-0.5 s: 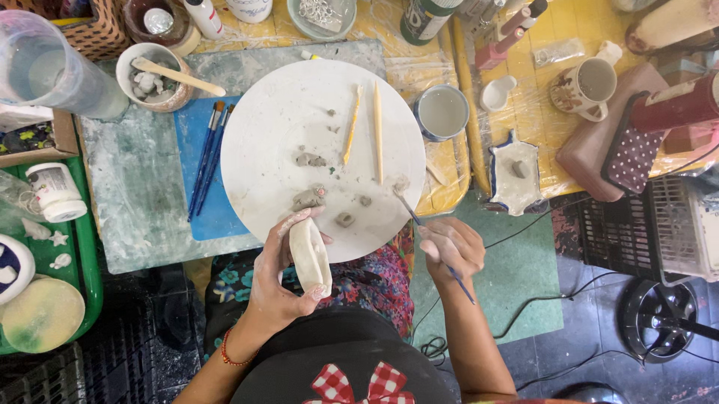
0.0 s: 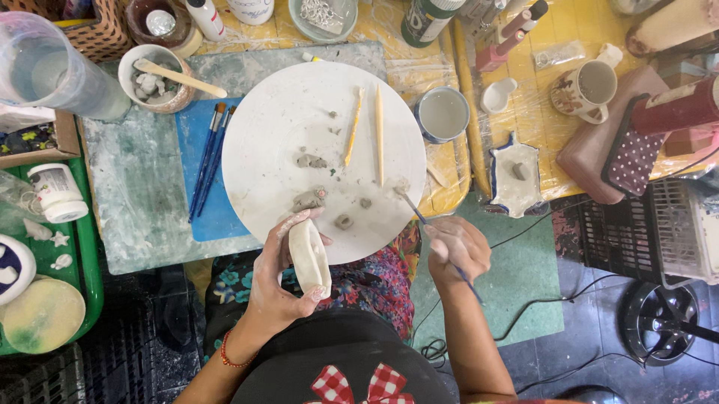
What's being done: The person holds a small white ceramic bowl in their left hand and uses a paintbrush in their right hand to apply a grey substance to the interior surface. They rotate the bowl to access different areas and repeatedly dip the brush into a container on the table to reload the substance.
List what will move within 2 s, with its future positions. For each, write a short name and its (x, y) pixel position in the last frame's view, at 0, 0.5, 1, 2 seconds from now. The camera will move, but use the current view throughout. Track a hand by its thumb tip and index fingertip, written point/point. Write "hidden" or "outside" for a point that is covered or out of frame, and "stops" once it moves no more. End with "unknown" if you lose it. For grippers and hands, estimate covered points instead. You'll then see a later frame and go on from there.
blue-handled paintbrush: (440, 247) (492, 144) (487, 189) (459, 231)
right hand: (426, 230)/(430, 228) (498, 125)/(482, 133) (530, 185)/(496, 193) (470, 215)/(450, 218)

